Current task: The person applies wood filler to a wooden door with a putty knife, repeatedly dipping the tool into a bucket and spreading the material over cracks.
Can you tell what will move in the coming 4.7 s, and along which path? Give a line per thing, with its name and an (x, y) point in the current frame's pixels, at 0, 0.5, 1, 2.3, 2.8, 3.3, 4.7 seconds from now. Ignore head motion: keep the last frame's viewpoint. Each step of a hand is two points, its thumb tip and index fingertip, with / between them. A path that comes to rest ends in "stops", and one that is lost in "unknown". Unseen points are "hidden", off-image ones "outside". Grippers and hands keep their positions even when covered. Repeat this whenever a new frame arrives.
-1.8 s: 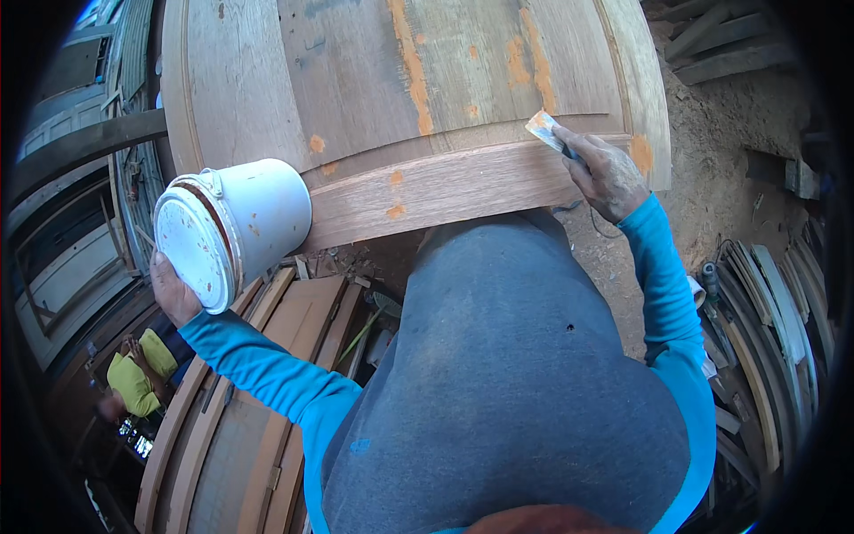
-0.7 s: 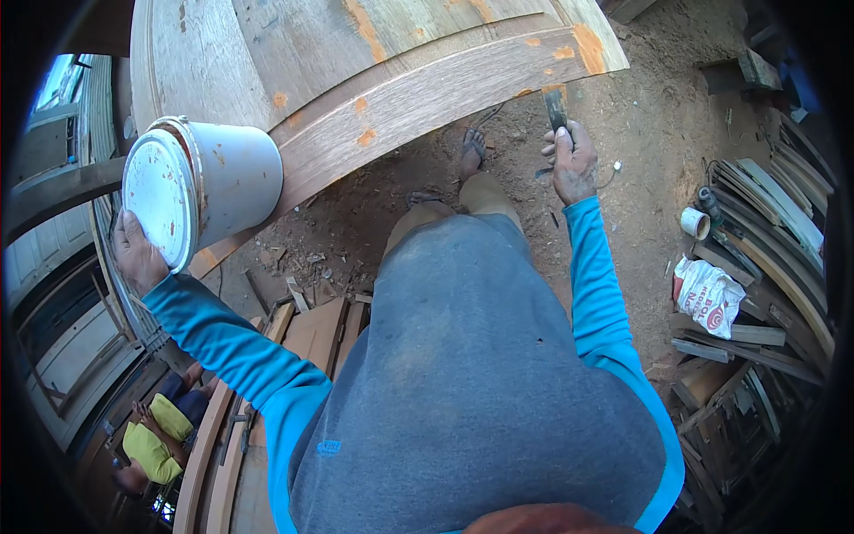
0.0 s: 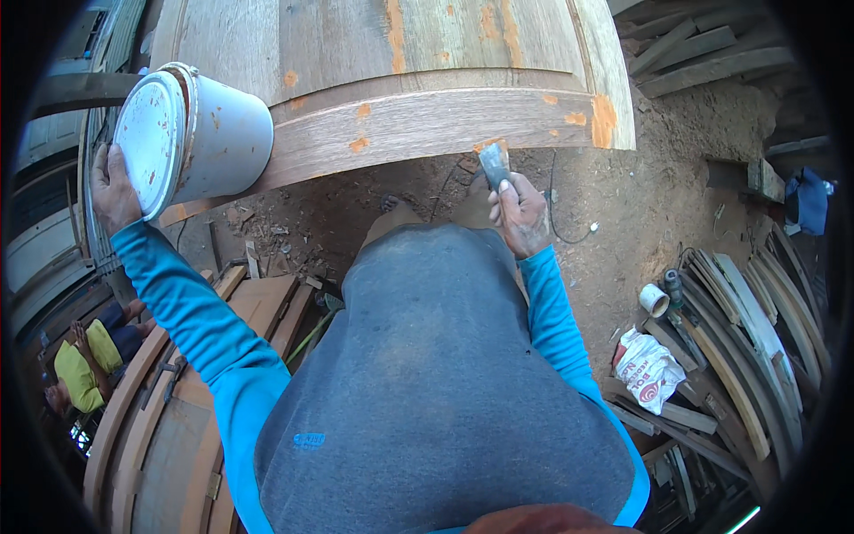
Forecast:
putty knife: (496, 167) (538, 24) (524, 26) (520, 1) outside outside outside
white bucket lid: (148, 144) (146, 163) (146, 177) hidden hidden hidden (150, 189)
left hand: (114, 146)/(110, 145) (112, 174)/(109, 180) (103, 178)/(107, 186) unknown
right hand: (509, 180)/(497, 187) (552, 41)/(544, 41) (548, 38)/(534, 21) (544, 12)/(529, 1) (532, 8)/outside (536, 3)/outside outside

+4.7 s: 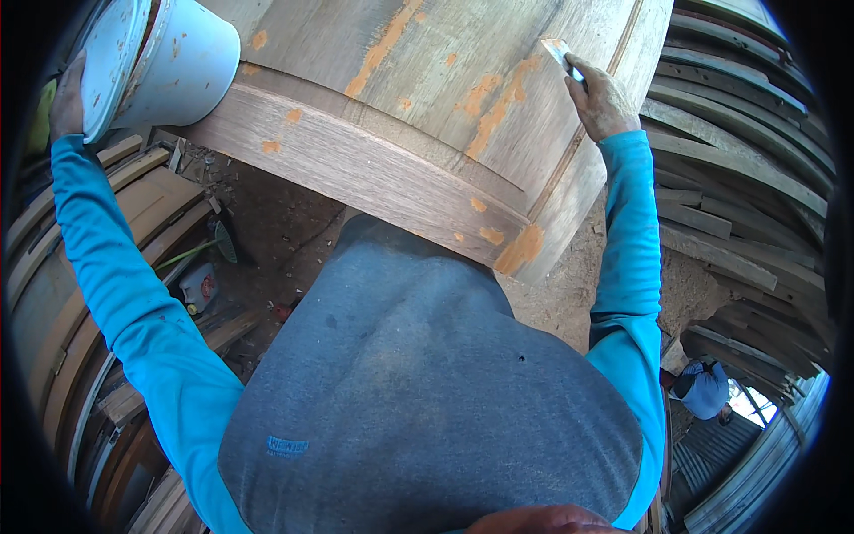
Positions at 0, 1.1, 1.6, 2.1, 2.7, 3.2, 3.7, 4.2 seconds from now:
putty knife: (562, 57) (535, 93) (500, 165) (444, 234) (445, 262) (447, 261) (427, 225) (525, 174)
white bucket lid: (113, 64) (122, 59) (119, 59) (127, 50) (131, 34) (122, 38) (113, 51) (109, 68)
left hand: (74, 62)/(81, 53) (84, 56)/(90, 50) (89, 52)/(96, 48) (92, 53)/(102, 43) (93, 36)/(110, 24) (88, 42)/(102, 29) (82, 52)/(97, 42) (79, 63)/(91, 59)
right hand: (564, 79)/(564, 60) (543, 113)/(543, 94) (501, 187)/(502, 159) (430, 250)/(463, 230) (431, 281)/(430, 270) (431, 277)/(423, 273) (424, 252)/(418, 241) (525, 198)/(525, 185)

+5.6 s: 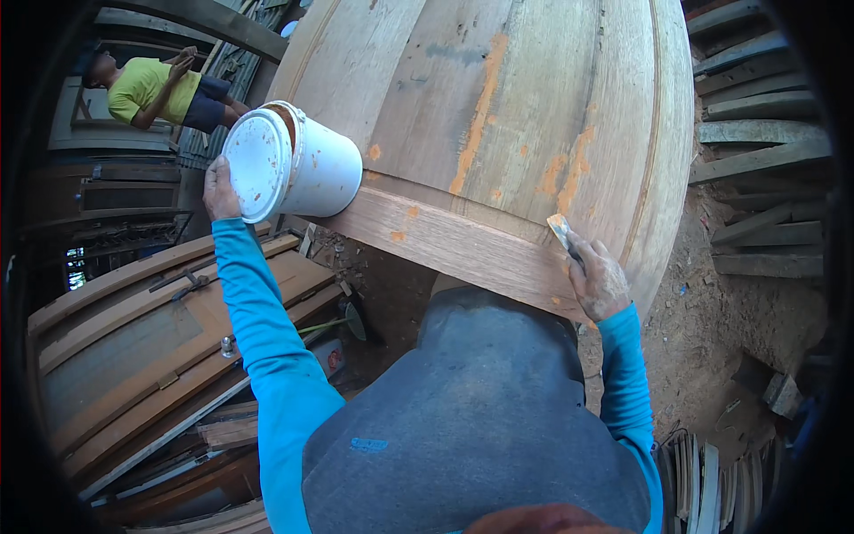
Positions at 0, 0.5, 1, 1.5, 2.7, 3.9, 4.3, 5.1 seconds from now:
putty knife: (564, 236) (476, 204) (292, 125) hidden (289, 145) (306, 191) (283, 155) (639, 121)
white bucket lid: (255, 166) (261, 176) (293, 188) (298, 186) (218, 169) (247, 200) (241, 193) (246, 177)
left hand: (218, 161)/(227, 157) (210, 176)/(222, 157) (255, 185)/(264, 183) (261, 181)/(270, 181) (186, 187)/(204, 165) (226, 197)/(236, 174) (220, 194)/(231, 172) (214, 157)/(225, 152)
right hand: (574, 263)/(573, 234) (479, 225)/(475, 195) (308, 141)/(303, 125) (319, 160)/(325, 159) (307, 159)/(317, 152) (313, 172)/(320, 175) (293, 143)/(307, 144) (645, 131)/(634, 123)

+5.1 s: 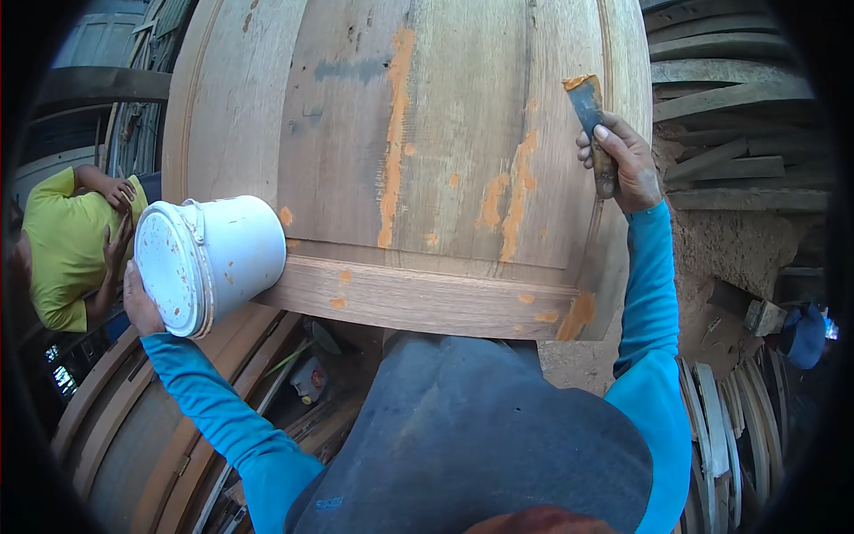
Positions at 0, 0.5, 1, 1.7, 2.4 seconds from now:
putty knife: (590, 117) (567, 62) (545, 71) (547, 62) (543, 53)
white bucket lid: (168, 270) (157, 290) (157, 291) (159, 281) (160, 261)
left hand: (130, 264)/(139, 250) (123, 275)/(136, 260) (123, 283)/(135, 266) (125, 280)/(129, 268) (127, 269)/(130, 259)
right hand: (599, 131)/(584, 118) (585, 80)/(573, 64) (575, 84)/(556, 65) (575, 74)/(556, 60) (555, 64)/(550, 48)

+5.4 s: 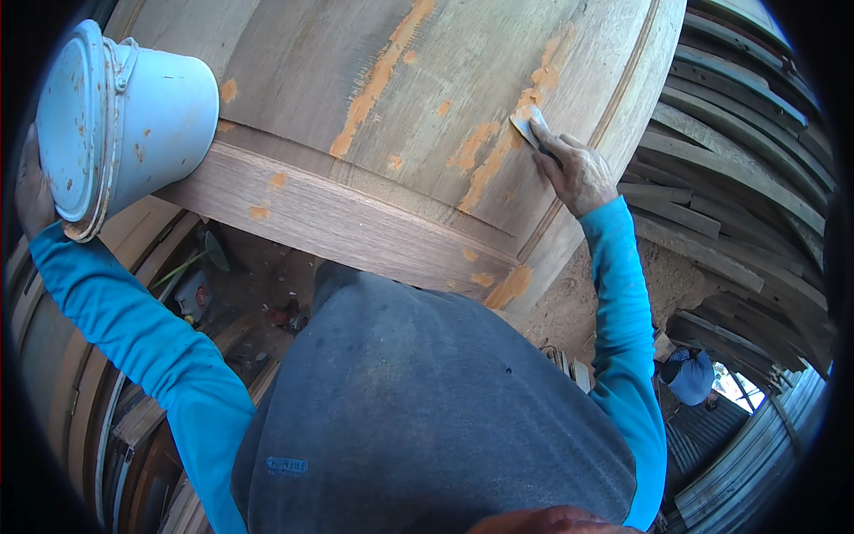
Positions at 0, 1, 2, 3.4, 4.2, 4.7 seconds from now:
putty knife: (530, 127) (537, 96) (610, 112) (597, 84) (530, 238) (428, 196)
white bucket lid: (71, 123) (66, 123) (71, 136) (68, 138) (50, 150) (104, 134)
right hand: (540, 154)/(534, 119) (545, 126)/(542, 95) (608, 125)/(596, 114) (598, 100)/(609, 86) (523, 252)/(534, 230) (422, 233)/(441, 199)

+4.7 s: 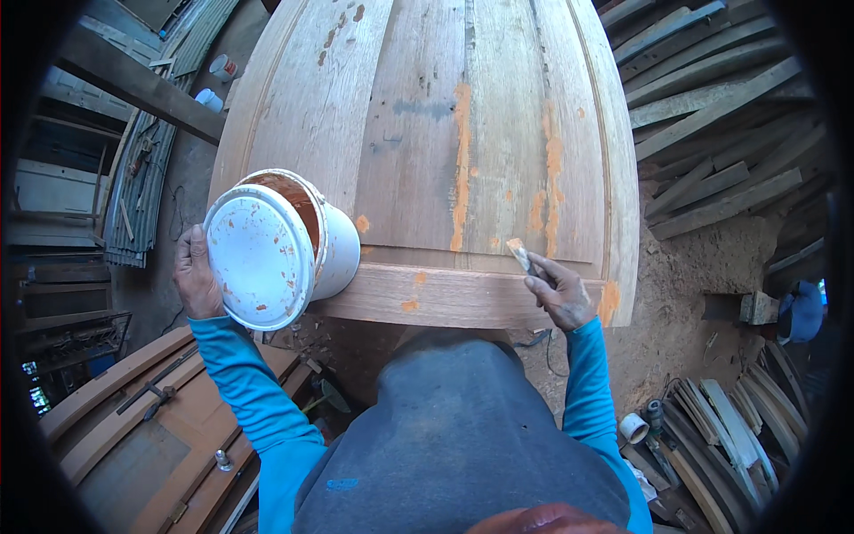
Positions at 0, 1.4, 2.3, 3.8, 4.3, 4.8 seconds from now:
putty knife: (522, 258) (428, 286) (393, 241) (335, 236) (298, 250) (345, 270)
white bucket lid: (258, 258) (289, 261) (266, 254) (238, 350) (218, 334) (200, 311)
left hand: (195, 231)/(209, 230) (223, 248)/(223, 243) (189, 277)/(194, 257) (231, 275)/(251, 241) (197, 280)/(241, 246) (163, 277)/(205, 219)
right hand: (529, 282)/(531, 258) (428, 307)/(426, 282) (399, 271)/(388, 230) (358, 241)/(368, 231) (322, 277)/(316, 258) (375, 316)/(353, 273)

